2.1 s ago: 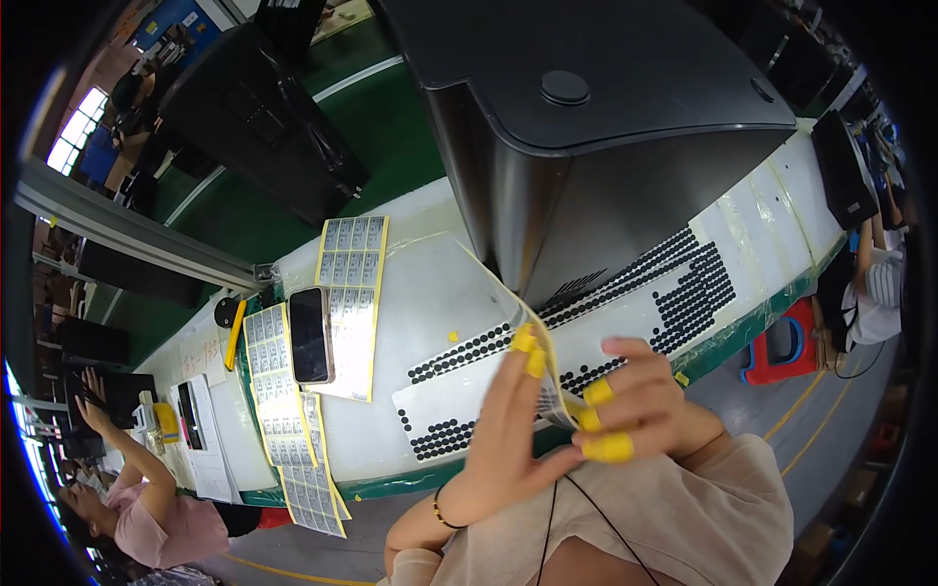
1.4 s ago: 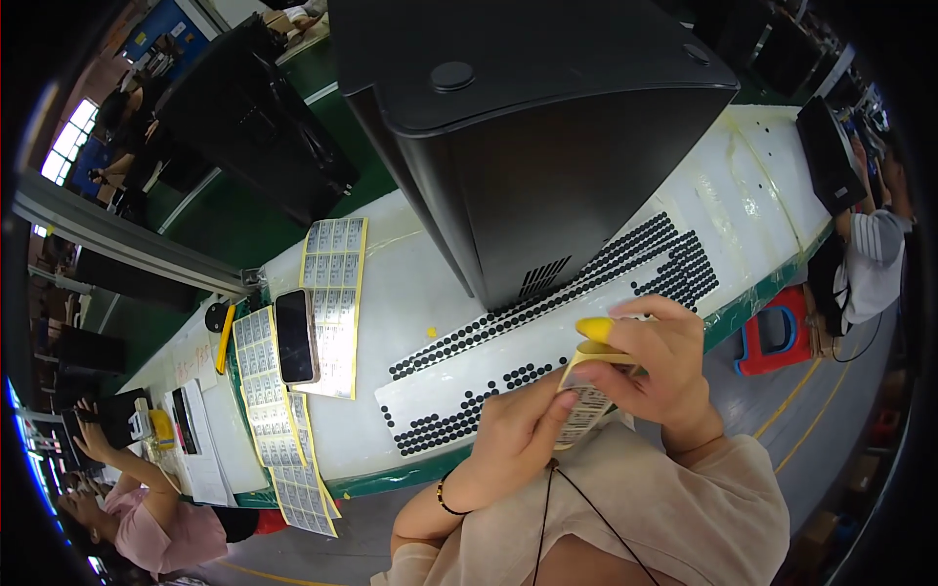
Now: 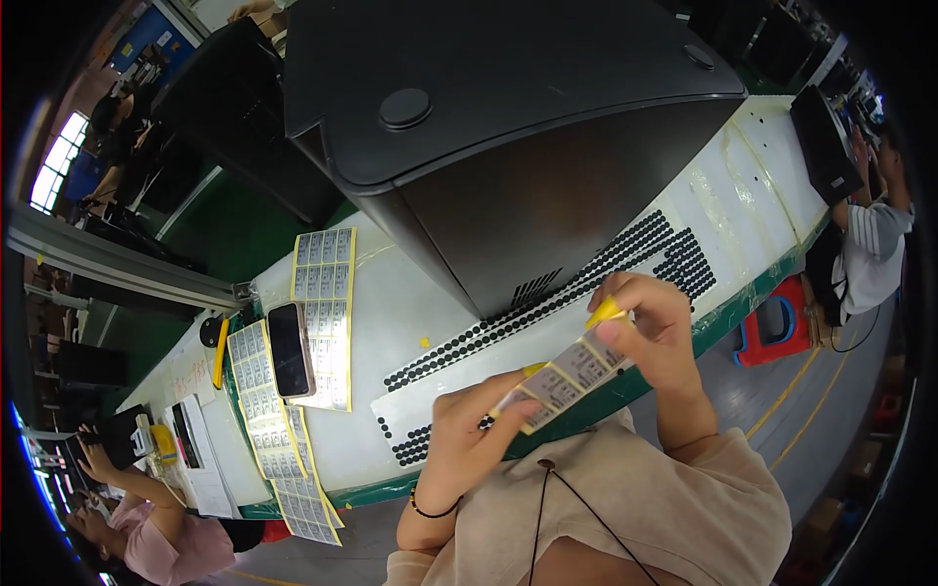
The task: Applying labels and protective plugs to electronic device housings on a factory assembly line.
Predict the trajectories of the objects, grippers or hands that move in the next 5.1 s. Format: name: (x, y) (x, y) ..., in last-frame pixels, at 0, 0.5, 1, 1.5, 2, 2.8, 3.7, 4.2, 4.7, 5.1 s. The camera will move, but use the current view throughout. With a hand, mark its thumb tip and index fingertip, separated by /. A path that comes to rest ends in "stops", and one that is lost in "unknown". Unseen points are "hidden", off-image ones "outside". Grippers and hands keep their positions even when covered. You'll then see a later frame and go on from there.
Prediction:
black device housing: (506, 146) (506, 146) (506, 146) (506, 146) (503, 167) (524, 253) (527, 245) (481, 82) (479, 60) (480, 17)
yellow label backing sheet: (564, 378) (533, 378) (541, 363) (507, 356) (605, 401) (635, 515) (628, 504) (589, 319) (582, 267) (547, 183)
silver product label: hidden hidden (646, 275) (754, 386) (540, 34) (559, 168) (536, 183) outside outside outside
left hand: (528, 397)/(533, 378) (512, 387)/(516, 366) (508, 364)/(509, 337) (464, 364)/(446, 350) (493, 398)/(482, 408) (434, 545)/(449, 489) (432, 540)/(436, 501) (538, 337)/(548, 321) (581, 241)/(592, 229) (557, 147)/(566, 135)
right hand: (590, 340)/(593, 332) (575, 342)/(575, 331) (585, 314)/(564, 298) (740, 343)/(751, 358) outside (593, 48)/outside (557, 78)/outside outside outside outside

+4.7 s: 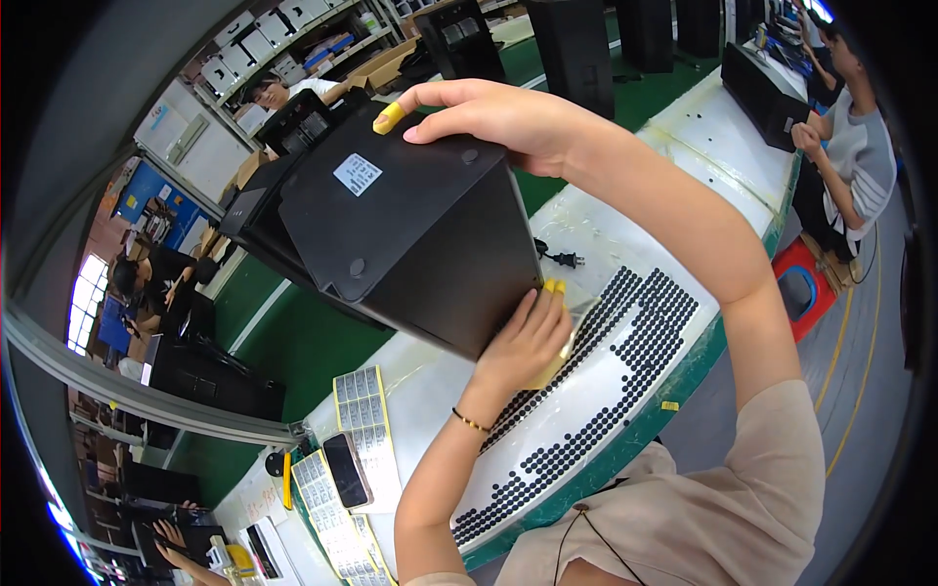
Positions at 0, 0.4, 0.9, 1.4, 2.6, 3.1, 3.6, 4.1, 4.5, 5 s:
black device housing: (410, 227) (405, 178) (464, 135) (468, 134) (474, 121) (442, 132) stops
black device housing: (267, 234) (267, 234) (267, 234) (267, 234) (267, 234) (267, 234) (267, 234) (267, 234) (364, 198) (390, 179)
yellow label backing sheet: (560, 349) (524, 281) (539, 271) (505, 312) (506, 369) (462, 373) (474, 403) (429, 470) (413, 466) (413, 466)
silver product label: (356, 174) (375, 147) (432, 57) (431, 56) (436, 46) (392, 66) stops
silver product label: hidden hidden hidden hidden hidden (485, 342) (482, 361) (374, 96) (373, 82) (448, 59)
left hand: (553, 328)/(558, 314) (517, 250)/(522, 236) (523, 291)/(526, 278) (477, 312)/(500, 302) (494, 353)/(516, 347) (452, 353)/(474, 341) (442, 365)/(466, 360) (390, 435)/(365, 419) (444, 381)/(457, 369) (433, 251)/(481, 222)
right hand: (407, 144)/(386, 137) (430, 135)/(406, 124) (457, 54)/(455, 41) (459, 49)/(465, 32) (524, 165)/(526, 176) (487, 326)/(480, 315) (495, 353)/(487, 346) (391, 125)/(399, 89) (345, 108)/(379, 69) (427, 114)/(454, 70)

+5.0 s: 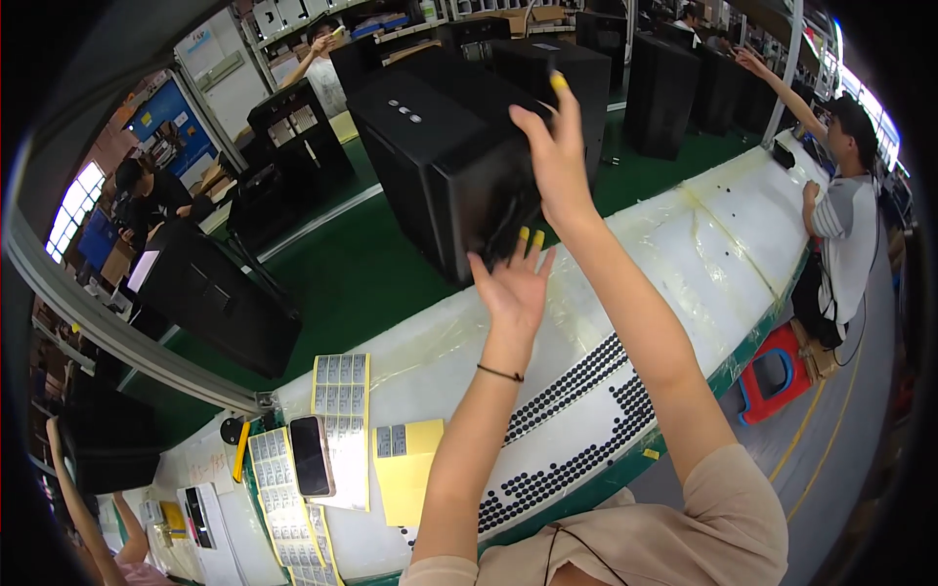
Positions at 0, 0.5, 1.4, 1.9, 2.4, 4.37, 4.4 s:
black device housing: (451, 164) (560, 294) (450, 321) (495, 297) (495, 337) (456, 247) (453, 245)
silver product label: (554, 69) (609, 166) (672, 300) (639, 353) (562, 337) (429, 185) (424, 181)
left hand: (468, 250)/(517, 234) (471, 311)/(515, 298) (310, 368)/(331, 332) (368, 258)/(392, 236) (357, 320)/(385, 298) (351, 326)/(373, 304) (353, 325)/(374, 304)
right hand: (520, 114)/(550, 81) (639, 180)/(590, 176) (549, 342)/(540, 284) (705, 415)/(708, 313) (569, 318)/(537, 227) (614, 316)/(586, 182) (596, 324)/(585, 178)

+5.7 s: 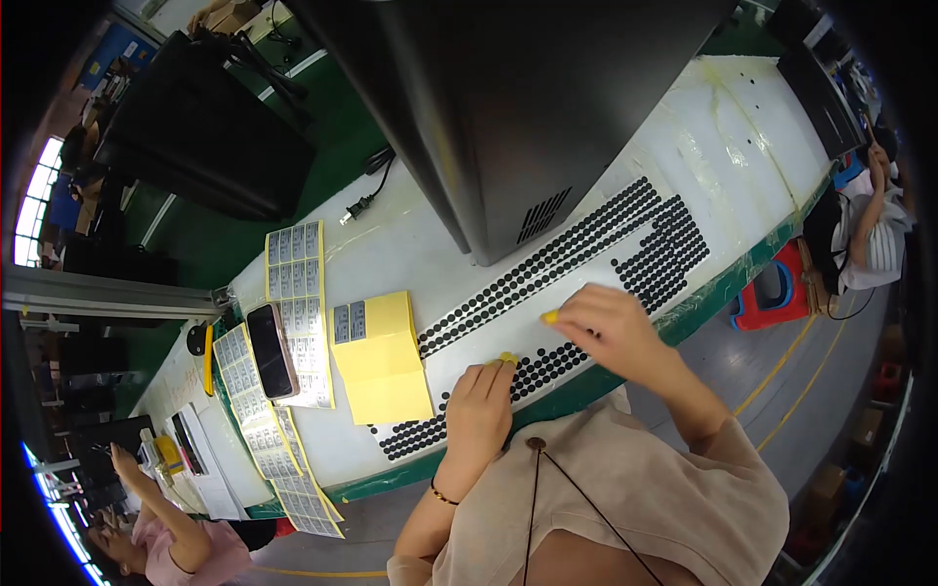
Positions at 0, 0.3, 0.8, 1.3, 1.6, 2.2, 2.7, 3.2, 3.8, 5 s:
round black rubber pad: hidden hidden hidden (370, 155) (416, 58) (406, 51) (423, 59) (438, 67) (403, 94) (403, 94)
round black rubber pad: hidden hidden hidden hidden hidden hidden (599, 252) outside outside (621, 16)
round black rubber pad: hidden hidden hidden hidden hidden hidden hidden hidden (737, 23) (663, 77)
left hand: (501, 384)/(509, 365) (504, 379)/(514, 359) (471, 352)/(472, 344) (331, 173)/(186, 97) (365, 17)/outside outside (413, 129)/(418, 86) (415, 150)/(421, 110) (355, 143)/(298, 37) unknown
right hand: (563, 329)/(563, 322) (560, 366)/(551, 362) (551, 364)/(546, 355) (546, 369)/(541, 364) (533, 374)/(533, 363) (531, 373)/(535, 362) (597, 259)/(614, 248) outside (696, 43)/outside (662, 90)/(682, 57)

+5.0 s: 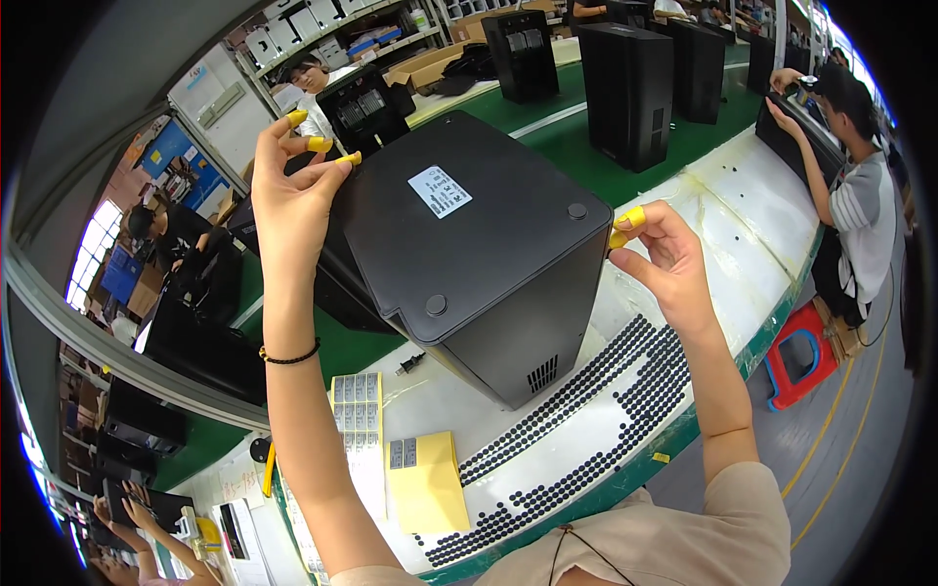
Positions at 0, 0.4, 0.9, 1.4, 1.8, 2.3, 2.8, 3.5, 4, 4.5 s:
black device housing: (476, 256) (476, 256) (476, 256) (474, 259) (477, 257) (472, 260) (464, 265) (475, 268) (458, 263) (507, 192)
silver product label: (440, 190) (440, 190) (440, 190) (434, 191) (446, 184) (445, 186) (446, 187) (451, 178) (444, 177) (495, 190)
round black rubber pad: (435, 305) (435, 305) (435, 305) (434, 296) (458, 290) (462, 289) (466, 288) (465, 274) (472, 258) (568, 262)
round black rubber pad: (576, 211) (576, 211) (576, 211) (570, 206) (591, 200) (593, 199) (597, 199) (596, 192) (592, 172) hidden
round black rubber pad: (355, 166) (356, 167) (360, 168) hidden hidden hidden hidden hidden (356, 169) (418, 214)
round black rubber pad: (610, 253) (611, 256) (609, 256) (473, 104) (448, 114) hidden hidden hidden (454, 114) (430, 124)
left hand: (344, 162)/(298, 124) (342, 161)/(301, 126) (346, 175)/(312, 120) (361, 155)/(360, 138) (364, 155)/(370, 135) (364, 153)/(373, 136) (365, 156)/(374, 139) (363, 150)/(371, 134) (576, 378)/(590, 368) (591, 247)/(612, 227)
right hand: (612, 262)/(621, 232) (611, 265)/(620, 237) (612, 264)/(619, 238) (487, 98)/(479, 74) (452, 107)/(434, 93) (446, 105)/(433, 101) (463, 113)/(441, 114) (438, 107)/(422, 94) (597, 145)/(546, 140) (565, 136)/(557, 114)

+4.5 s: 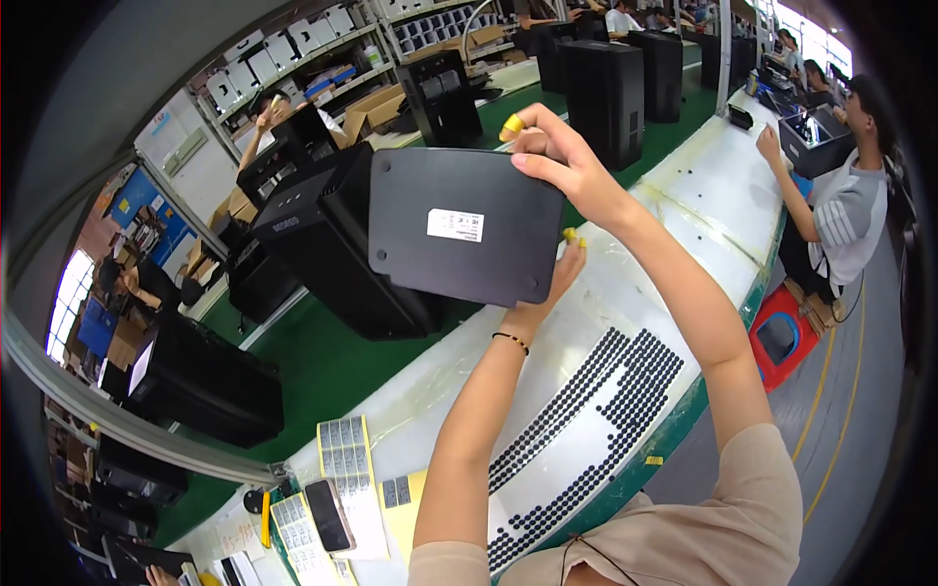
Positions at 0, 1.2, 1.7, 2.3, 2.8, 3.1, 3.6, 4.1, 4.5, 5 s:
black device housing: (466, 227) (483, 151) (483, 160) stops
black device housing: (337, 246) (337, 246) (370, 224) (417, 328) (426, 323) (436, 322) (426, 335) stops
yellow label backing sheet: (406, 505) (406, 505) (406, 505) (406, 505) (406, 505) (406, 505) (427, 517) (453, 513) (479, 510) (469, 518)
silver product label: (454, 224) (473, 76) (478, 76) hidden hidden hidden hidden hidden hidden hidden
silver product label: hidden hidden hidden hidden hidden hidden hidden (436, 502) (473, 496) (474, 539)
left hand: (554, 267)/(573, 245) (391, 268)/(364, 248) (294, 195)/(268, 214) (315, 320)/(323, 285) (398, 358)/(312, 298) (461, 421)/(323, 356) (402, 496)/(394, 470) (430, 502)/(411, 485) (459, 498)/(436, 480) (415, 491)/(398, 475)
right hand: (518, 164)/(509, 142) (509, 74)/(531, 65) (506, 184)/(505, 200) (517, 251)/(493, 292) (464, 241)/(453, 244) (490, 269)/(479, 240) (573, 334)/(566, 324) (548, 478)/(543, 470) (486, 481)/(467, 474) (508, 535)/(507, 533)

